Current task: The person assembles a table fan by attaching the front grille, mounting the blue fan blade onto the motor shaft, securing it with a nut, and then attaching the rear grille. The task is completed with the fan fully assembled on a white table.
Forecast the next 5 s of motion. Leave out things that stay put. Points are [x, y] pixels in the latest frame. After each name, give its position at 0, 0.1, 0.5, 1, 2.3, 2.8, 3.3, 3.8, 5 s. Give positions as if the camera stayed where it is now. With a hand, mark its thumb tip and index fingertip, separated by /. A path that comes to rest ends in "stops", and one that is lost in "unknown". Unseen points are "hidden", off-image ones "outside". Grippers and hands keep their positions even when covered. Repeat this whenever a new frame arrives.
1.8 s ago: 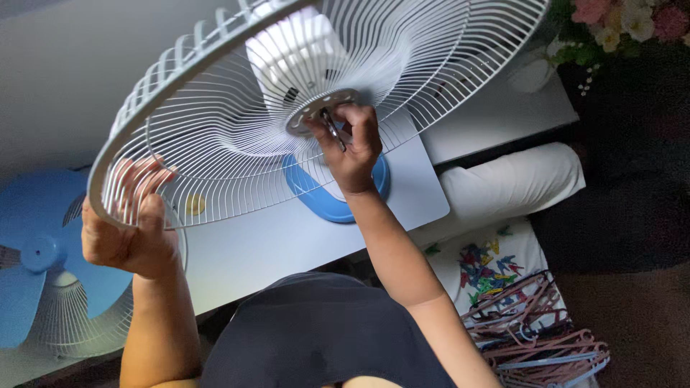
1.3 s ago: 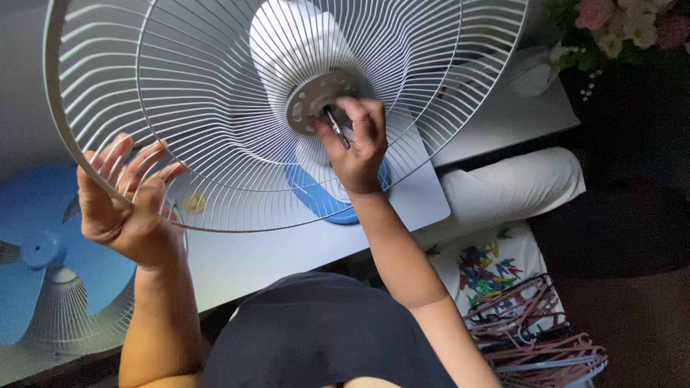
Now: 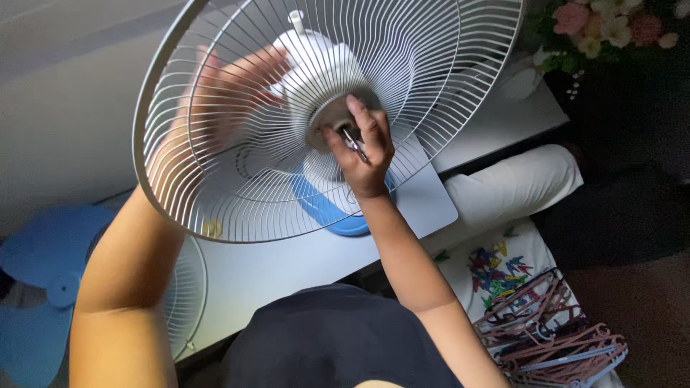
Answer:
white wire rear fan grille: [329, 108] [330, 108] [330, 107] [328, 106] [336, 108] [335, 109] [335, 109] [344, 109] [348, 108]
white plastic lock nut: [347, 131] [347, 132] [345, 125] [343, 123] [349, 127] [353, 155] [347, 177] [348, 153] [349, 134]
left hand: [216, 62]/[288, 67] [217, 60]/[295, 70] [215, 48]/[295, 81] [194, 50]/[271, 65] [273, 77]/[293, 78] [227, 77]/[263, 69] [182, 256]/[189, 244] [332, 182]/[319, 145] [215, 203]/[174, 174]
right hand: [326, 127]/[350, 101] [321, 128]/[349, 99] [317, 125]/[349, 95] [319, 123]/[356, 93] [322, 132]/[359, 105] [328, 149]/[366, 120] [362, 165]/[365, 161] [363, 147]/[363, 137] [326, 132]/[349, 123]

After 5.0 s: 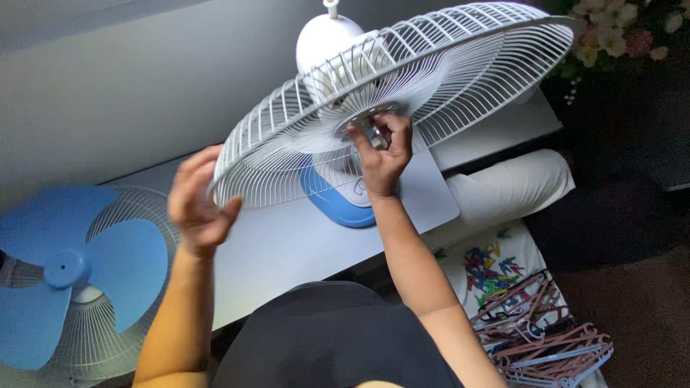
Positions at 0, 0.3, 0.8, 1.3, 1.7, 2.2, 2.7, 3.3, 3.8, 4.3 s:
white wire rear fan grille: [375, 106] [377, 106] [373, 101] [369, 102] [365, 103] [360, 103] [360, 100] [353, 96] [350, 96] [357, 98]
white plastic lock nut: [373, 131] [378, 129] [384, 132] [380, 132] [380, 133] [373, 134] [381, 142] [381, 150] [359, 123] [367, 120]
left hand: [242, 193]/[208, 161] [224, 169]/[201, 152] [213, 155]/[186, 129] [207, 152]/[172, 125] [236, 193]/[190, 132] [356, 180]/[355, 144] [362, 159]/[370, 107] [335, 152]/[347, 88] [354, 157]/[341, 86] [349, 150]/[346, 86]
right hand: [351, 128]/[375, 120] [362, 119]/[377, 119] [355, 124]/[387, 111] [352, 120]/[378, 109] [352, 122]/[383, 99] [357, 126]/[375, 100] [354, 151]/[389, 108] [383, 146]/[392, 134] [351, 152]/[376, 124] [344, 133]/[383, 105]

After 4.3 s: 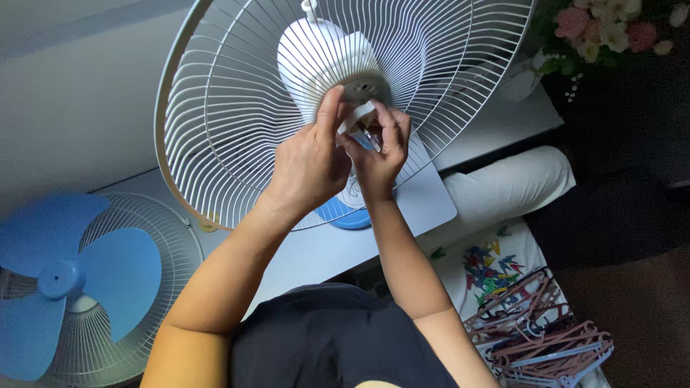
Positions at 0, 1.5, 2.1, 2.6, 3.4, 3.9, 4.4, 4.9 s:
white plastic lock nut: [357, 119] [352, 117] [351, 122] [348, 123] [337, 120] stops
left hand: [339, 149]/[333, 85] [339, 125]/[338, 103] [339, 136]/[336, 120] [232, 184]/[228, 173] [161, 143]/[134, 108] [165, 147]/[134, 114] [162, 150]/[133, 112] [163, 149]/[140, 108]
right hand: [334, 133]/[372, 102] [341, 129]/[353, 103] [337, 140]/[362, 117] [328, 136]/[355, 115] [320, 136]/[343, 117] [326, 135]/[351, 111] [323, 132]/[355, 107] [328, 134]/[353, 102]

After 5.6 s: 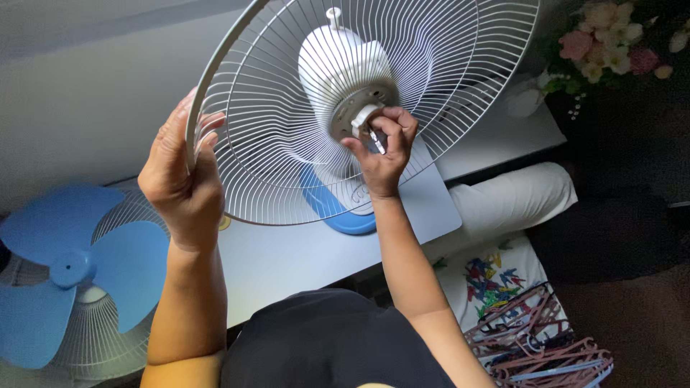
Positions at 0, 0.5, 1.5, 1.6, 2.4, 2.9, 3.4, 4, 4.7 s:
left hand: [207, 140]/[192, 103] [204, 140]/[187, 100] [212, 152]/[196, 101] [218, 180]/[198, 101] [294, 77]/[320, 66] [303, 64]/[320, 74] [304, 77]/[320, 65] [310, 77]/[325, 63] [261, 102]/[298, 98]
right hand: [341, 140]/[371, 124] [344, 134]/[380, 104] [337, 140]/[381, 115] [338, 139]/[382, 115] [338, 134]/[380, 110] [343, 132]/[382, 114] [339, 130]/[379, 105] [349, 129]/[376, 103] [348, 138]/[380, 106]

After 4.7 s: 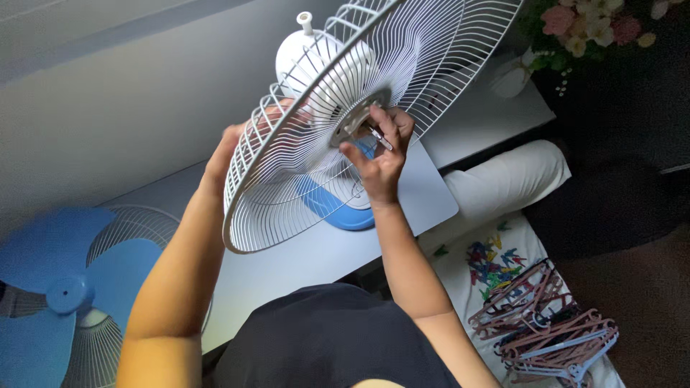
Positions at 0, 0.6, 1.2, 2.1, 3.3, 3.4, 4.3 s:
white wire rear fan grille: [360, 112] [361, 118] [353, 114] [331, 111] [320, 108] stops
white plastic lock nut: [361, 123] [366, 130] [354, 127] [353, 125] [332, 118] [331, 121] [333, 127]
left hand: [249, 121]/[286, 111] [289, 268]/[246, 235] [237, 220]/[188, 210] [221, 226]/[166, 195] [216, 230]/[170, 204] [215, 228]/[166, 213] [215, 230]/[165, 230]
right hand: [340, 146]/[370, 113] [352, 133]/[372, 119] [335, 146]/[372, 115] [341, 140]/[368, 112] [322, 138]/[347, 103] [325, 157]/[369, 102] [312, 145]/[337, 109]

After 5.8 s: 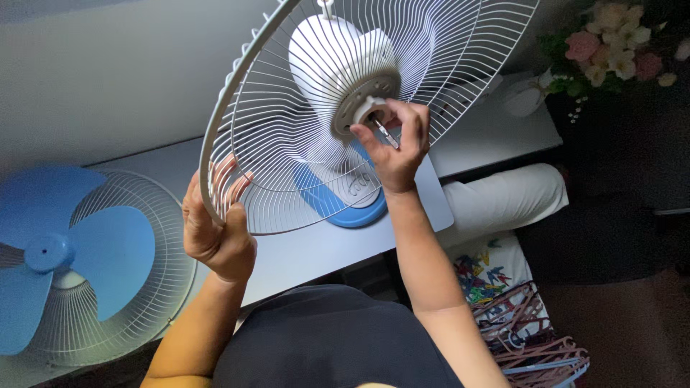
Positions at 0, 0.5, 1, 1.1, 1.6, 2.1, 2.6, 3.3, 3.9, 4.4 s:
right hand: [352, 128]/[383, 106] [347, 138]/[369, 107] [345, 129]/[378, 109] [344, 129]/[378, 108] [339, 131]/[379, 107] [338, 132]/[376, 104] [338, 135]/[374, 110] [340, 141]/[391, 105] [370, 146]/[404, 129] [366, 145]/[407, 114]

